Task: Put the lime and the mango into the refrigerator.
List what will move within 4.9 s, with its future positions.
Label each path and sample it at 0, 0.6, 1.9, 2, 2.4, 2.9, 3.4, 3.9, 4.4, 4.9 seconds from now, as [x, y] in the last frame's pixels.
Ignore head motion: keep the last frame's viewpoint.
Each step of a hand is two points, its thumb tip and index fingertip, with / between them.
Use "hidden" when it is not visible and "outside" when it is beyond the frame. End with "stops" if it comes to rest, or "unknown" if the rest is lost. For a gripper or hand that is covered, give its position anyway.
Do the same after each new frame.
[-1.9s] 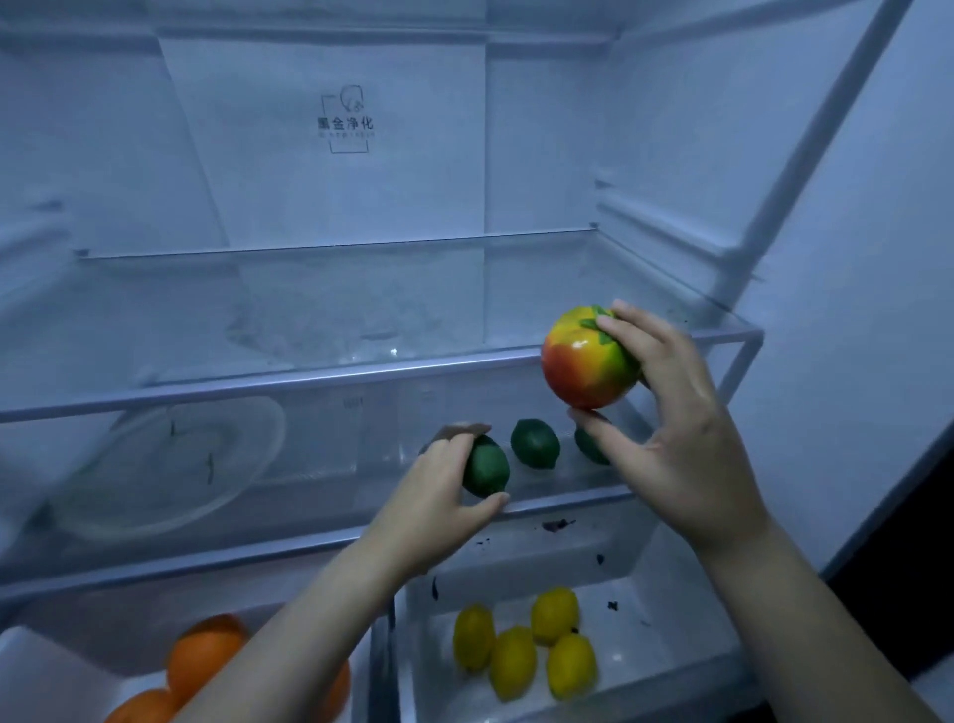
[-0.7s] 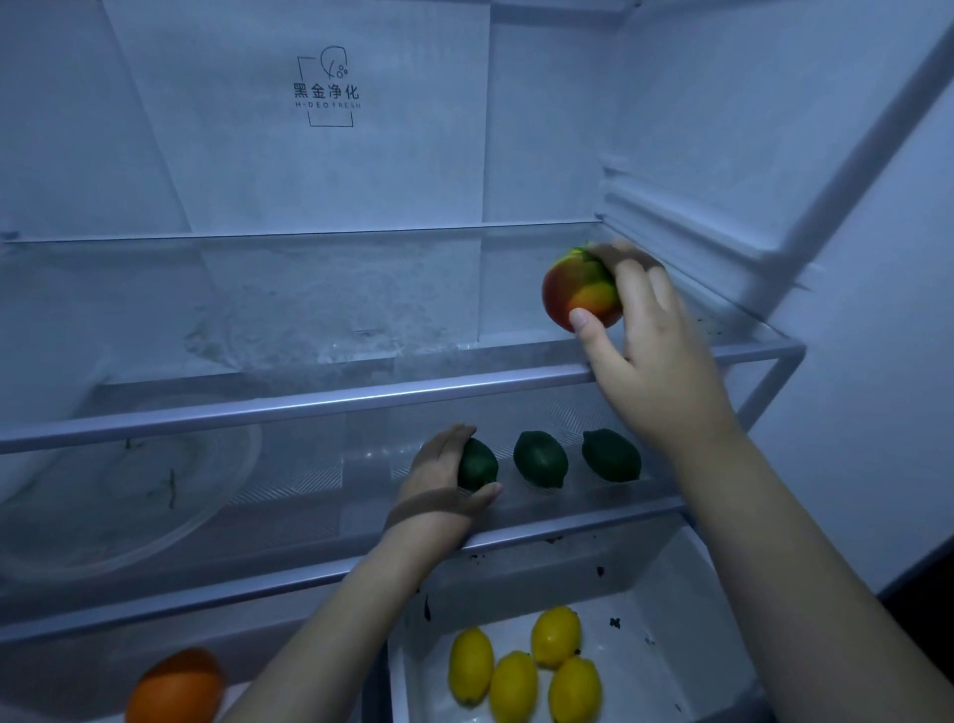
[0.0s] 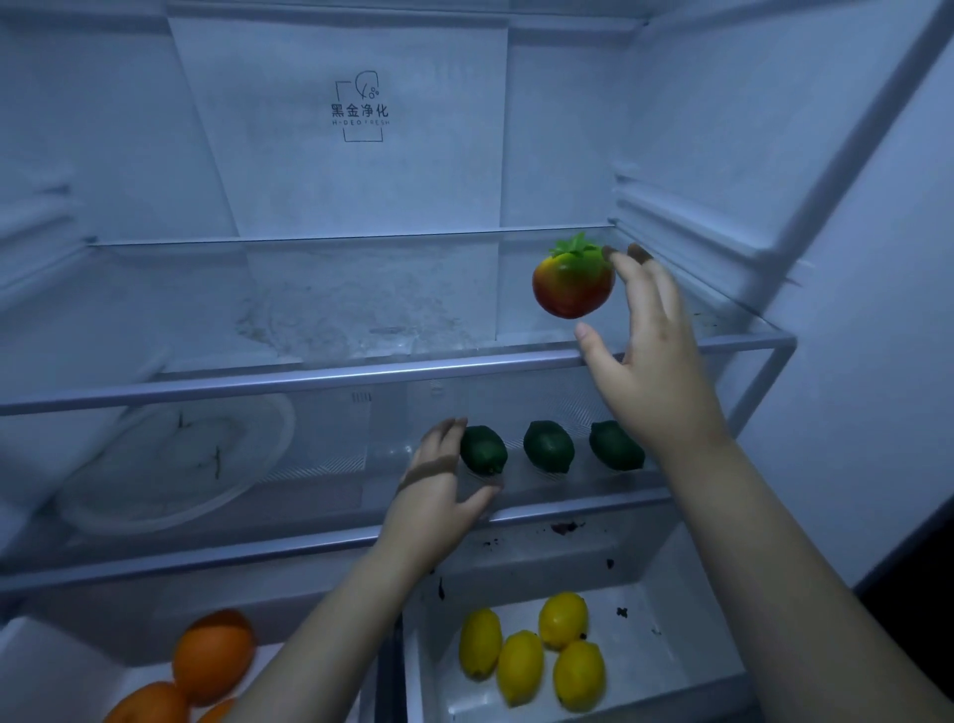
clear crisper drawer of oranges: [186, 648] [186, 648] [183, 702] [184, 701] [188, 703] [193, 703] [203, 665] [216, 632] [225, 618] [227, 597]
clear crisper drawer of lemons: [574, 626] [574, 626] [619, 657] [621, 661] [612, 672] [603, 649] [591, 638] [574, 599] [563, 586] [559, 574]
left hand: [498, 477]/[463, 409] [522, 626]/[472, 526] outside outside outside outside [360, 714]/[345, 667] [368, 628]/[353, 591] [372, 651]/[344, 590] [371, 644]/[346, 577]
right hand: [583, 322]/[605, 250] [629, 509]/[644, 420] outside outside outside outside/[451, 707] [454, 699]/[449, 659] [445, 618]/[441, 583] [448, 625]/[454, 566] [459, 631]/[464, 559]

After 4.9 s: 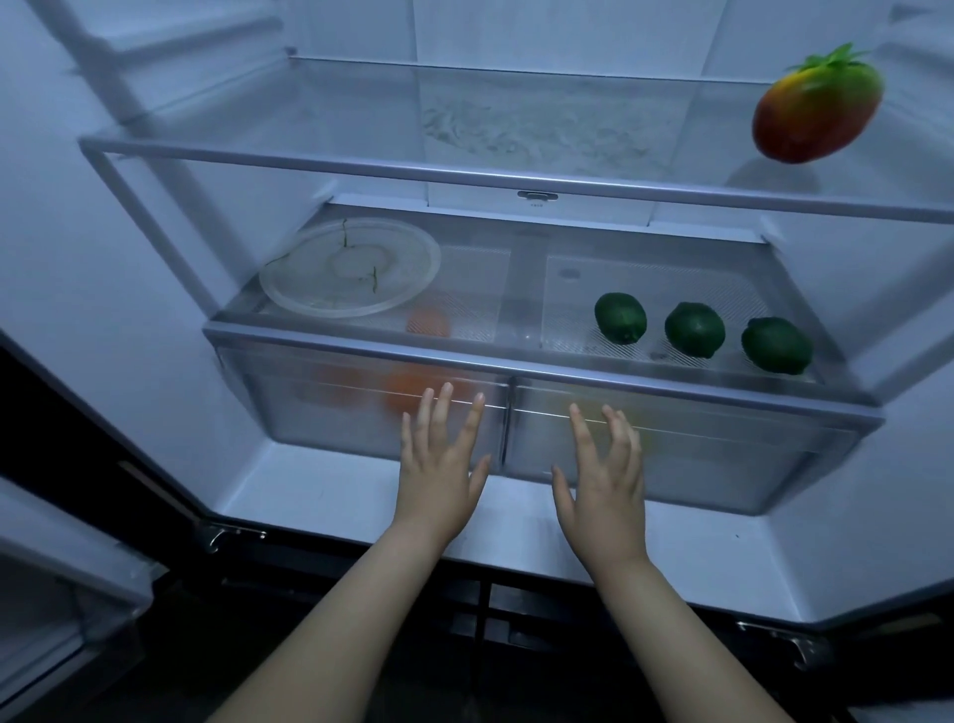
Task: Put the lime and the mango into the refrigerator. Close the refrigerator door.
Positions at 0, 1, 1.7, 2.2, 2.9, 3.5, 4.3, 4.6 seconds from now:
clear crisper drawer of oranges: [362, 402] [416, 357] stops
clear crisper drawer of lemons: [674, 447] [668, 475] stops
black refrigerator door with bottle in its rack: [52, 596] [52, 596] [52, 596] outside outside outside outside outside
left hand: [482, 456]/[472, 397] [280, 559]/[259, 498] outside outside outside outside outside outside
right hand: [561, 469]/[581, 410] [344, 532]/[338, 474] outside outside outside outside outside outside

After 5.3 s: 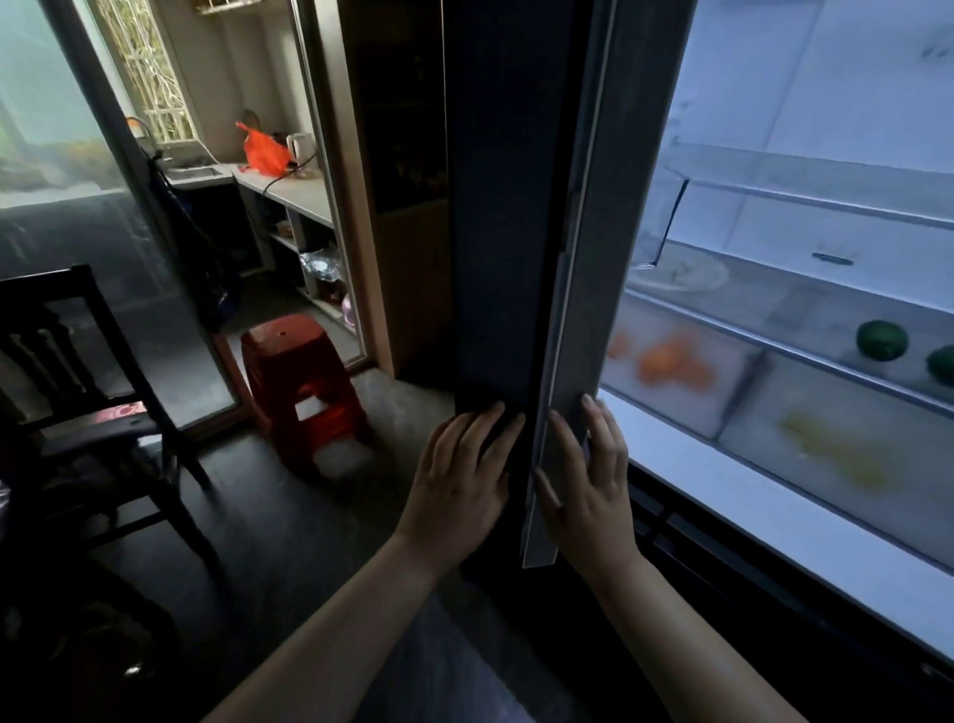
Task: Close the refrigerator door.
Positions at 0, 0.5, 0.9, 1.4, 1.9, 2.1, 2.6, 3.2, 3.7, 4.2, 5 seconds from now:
black refrigerator door with bottle in its rack: [552, 253] [610, 230] [603, 182] [569, 169] [595, 159] [603, 170] [778, 450] stops
left hand: [504, 465]/[510, 409] [587, 462]/[620, 412] [609, 420]/[626, 357] [635, 407]/[652, 353] [672, 379]/[703, 335] [672, 382]/[705, 333] [668, 404]/[693, 350] [936, 655]/outside outside outside outside
right hand: [540, 457]/[557, 409] [623, 443]/[664, 385] [624, 426]/[671, 371] [644, 420]/[675, 372] [695, 387]/[730, 339] [696, 390]/[728, 345] [695, 402]/[737, 367] outside outside outside outside

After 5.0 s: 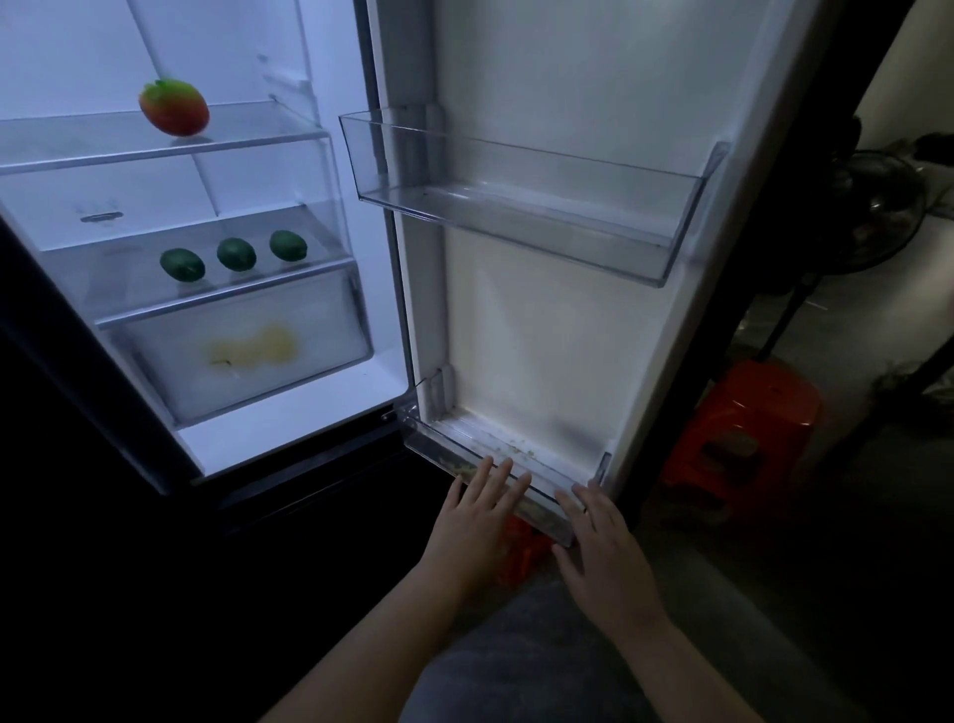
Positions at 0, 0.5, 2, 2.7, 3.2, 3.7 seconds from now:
black refrigerator door with empty racks: [552, 239] [483, 282] [193, 227] [133, 216] [156, 202] [232, 179]
left hand: [526, 520]/[527, 463] [406, 558]/[418, 492] [287, 563]/[305, 491] [129, 526]/[131, 450] [93, 486]/[90, 411] [59, 423]/[37, 358]
right hand: [553, 550]/[559, 488] [422, 617]/[442, 541] [323, 574]/[366, 504] [164, 519]/[148, 440] [154, 469]/[153, 400] [116, 421]/[110, 353]

